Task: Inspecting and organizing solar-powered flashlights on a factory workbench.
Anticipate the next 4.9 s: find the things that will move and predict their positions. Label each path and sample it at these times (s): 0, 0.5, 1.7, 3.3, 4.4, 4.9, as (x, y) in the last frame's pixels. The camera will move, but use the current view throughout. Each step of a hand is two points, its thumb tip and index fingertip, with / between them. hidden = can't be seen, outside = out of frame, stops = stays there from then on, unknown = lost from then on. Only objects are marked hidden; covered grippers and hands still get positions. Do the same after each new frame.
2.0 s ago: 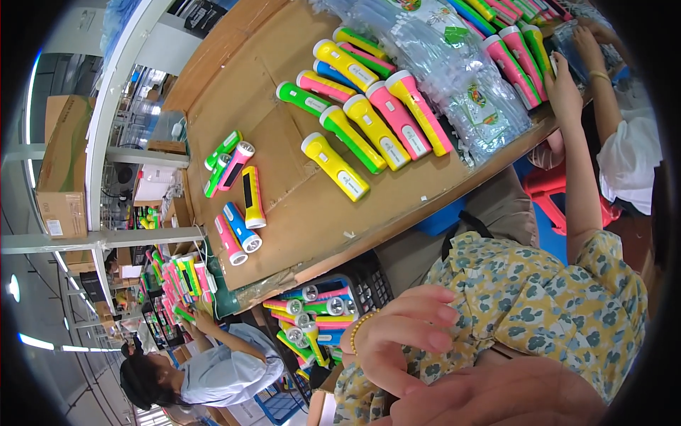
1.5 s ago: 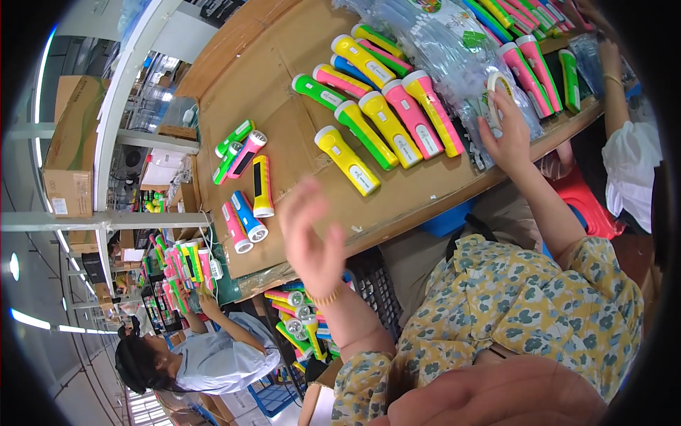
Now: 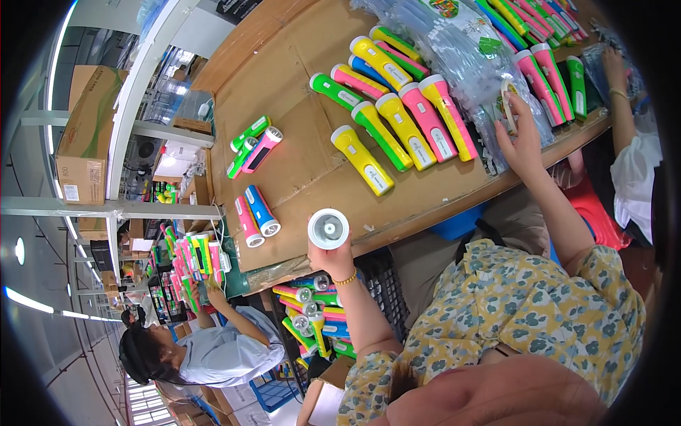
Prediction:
pink and yellow solar flashlight: (329, 231) (353, 223) (359, 218) (354, 223) (374, 213) (383, 210)
left hand: (341, 223)/(322, 216) (321, 214)/(344, 190) (334, 210)/(349, 191) (331, 217)/(354, 185) (353, 216)/(369, 192) (382, 216)/(375, 197)

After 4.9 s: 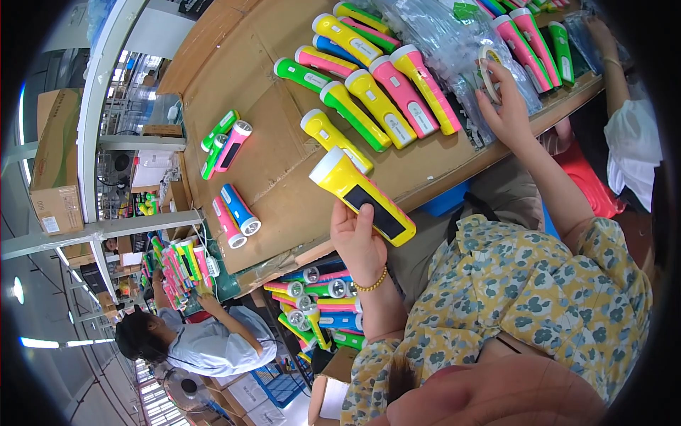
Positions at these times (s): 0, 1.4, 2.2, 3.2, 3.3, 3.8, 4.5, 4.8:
pink and yellow solar flashlight: (362, 197) (358, 195) (358, 202) (335, 331) (308, 329) (323, 250) hidden hidden
left hand: (362, 204)/(352, 183) (355, 199)/(349, 182) (339, 210)/(349, 181) (302, 324)/(274, 298) (266, 401)/(228, 389) (254, 302)/(232, 249) (297, 145)/(317, 129) (299, 143)/(318, 129)
right hand: (480, 93)/(485, 64) (480, 92)/(485, 64) (480, 93)/(484, 64) (477, 97)/(477, 67) (474, 100)/(473, 70) (474, 103)/(474, 73) (466, 104)/(462, 72) (466, 104)/(463, 72)

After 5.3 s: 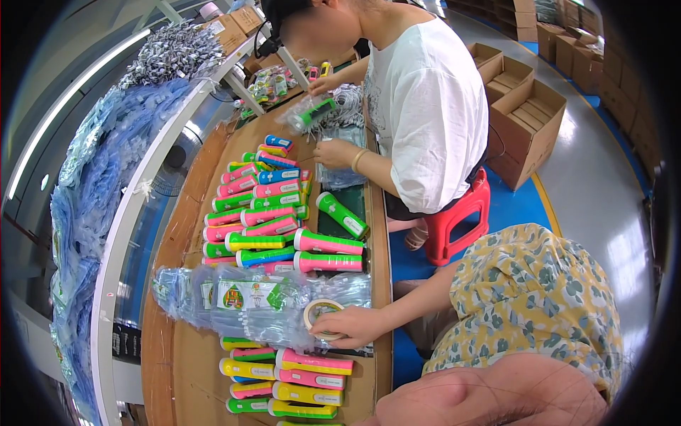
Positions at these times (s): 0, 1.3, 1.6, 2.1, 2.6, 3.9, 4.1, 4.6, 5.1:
left hand: outside outside/(292, 420) outside/(289, 419) outside outside outside outside outside outside
right hand: (335, 344)/(313, 333) (335, 348)/(314, 336) (336, 348)/(314, 337) (339, 348)/(317, 336) (338, 353)/(316, 342) (341, 331)/(318, 322) (343, 323)/(319, 314) (343, 326)/(321, 315) (345, 342)/(322, 331)

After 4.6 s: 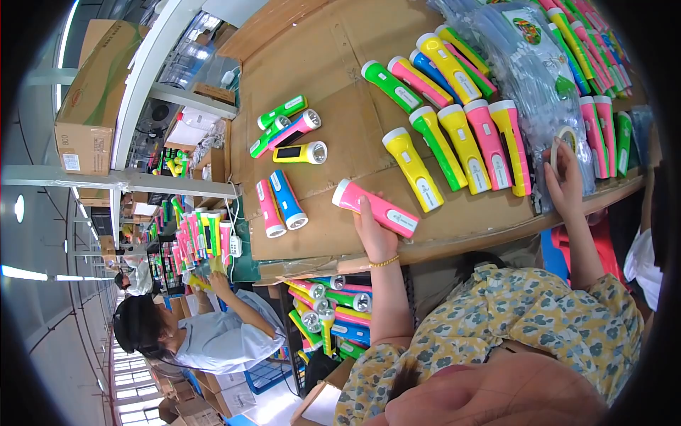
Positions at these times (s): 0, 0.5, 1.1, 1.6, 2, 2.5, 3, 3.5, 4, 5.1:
pink and yellow solar flashlight: (376, 209) (374, 193) (379, 200) (379, 207) (367, 210) (374, 208) stops
left hand: (361, 198)/(364, 191) (351, 183)/(370, 167) (360, 184)/(382, 176) (361, 190)/(381, 181) (347, 196)/(366, 187) (356, 193)/(377, 188) (359, 195)/(379, 191) (356, 197)/(378, 193) stops

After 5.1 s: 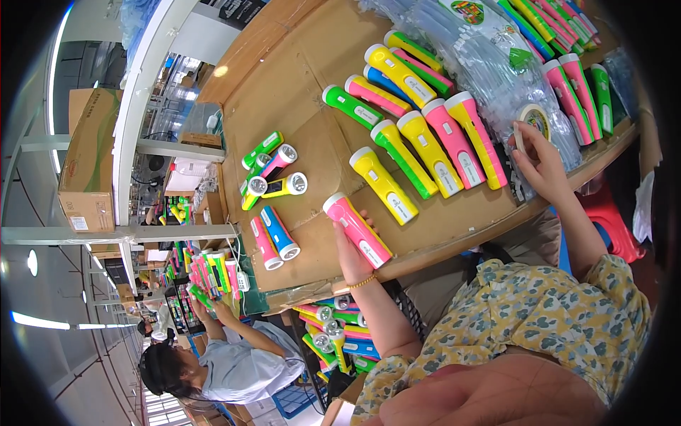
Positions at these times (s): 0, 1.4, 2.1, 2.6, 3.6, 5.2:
left hand: (333, 224)/(356, 212) (334, 224)/(349, 212) (332, 224)/(358, 218) (333, 223)/(357, 216) (333, 225)/(357, 215) (342, 243)/(355, 216)

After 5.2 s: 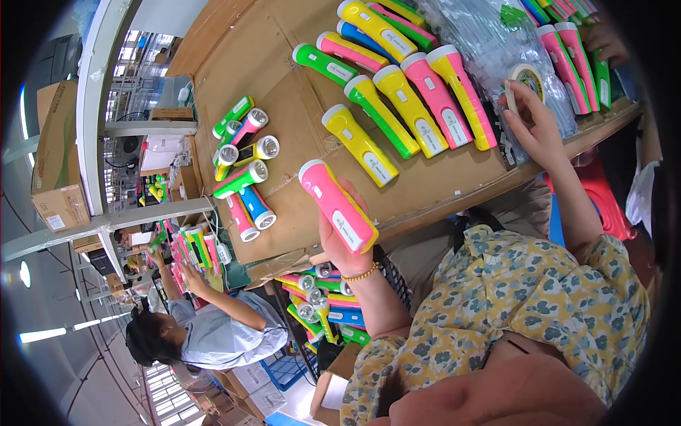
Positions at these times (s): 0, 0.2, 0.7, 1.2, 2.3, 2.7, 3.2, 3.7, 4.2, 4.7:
pink and yellow solar flashlight: (337, 207) (341, 212) (357, 195) (351, 197) (358, 218) (352, 219) (369, 205) (379, 203) (384, 211) (366, 197)
roll of masking tape: (525, 92) (525, 90) (525, 90) (525, 90) (425, 102) (388, 153) (392, 156) (395, 146) (386, 149) (390, 129)
left hand: (317, 208)/(331, 178) (314, 219)/(332, 177) (359, 208)/(338, 183) (355, 206)/(326, 188) (357, 235)/(356, 191) (339, 228)/(346, 191) (358, 222)/(359, 175) (381, 219)/(374, 187) (403, 233)/(386, 205) (349, 205)/(351, 179)
right hand: (509, 113)/(505, 83) (510, 113)/(506, 82) (510, 113)/(506, 82) (508, 112)/(505, 82) (437, 142)/(407, 106) (396, 173)/(366, 157) (397, 191)/(364, 155) (400, 190)/(378, 167) (394, 181)/(368, 168) (395, 157)/(390, 153)

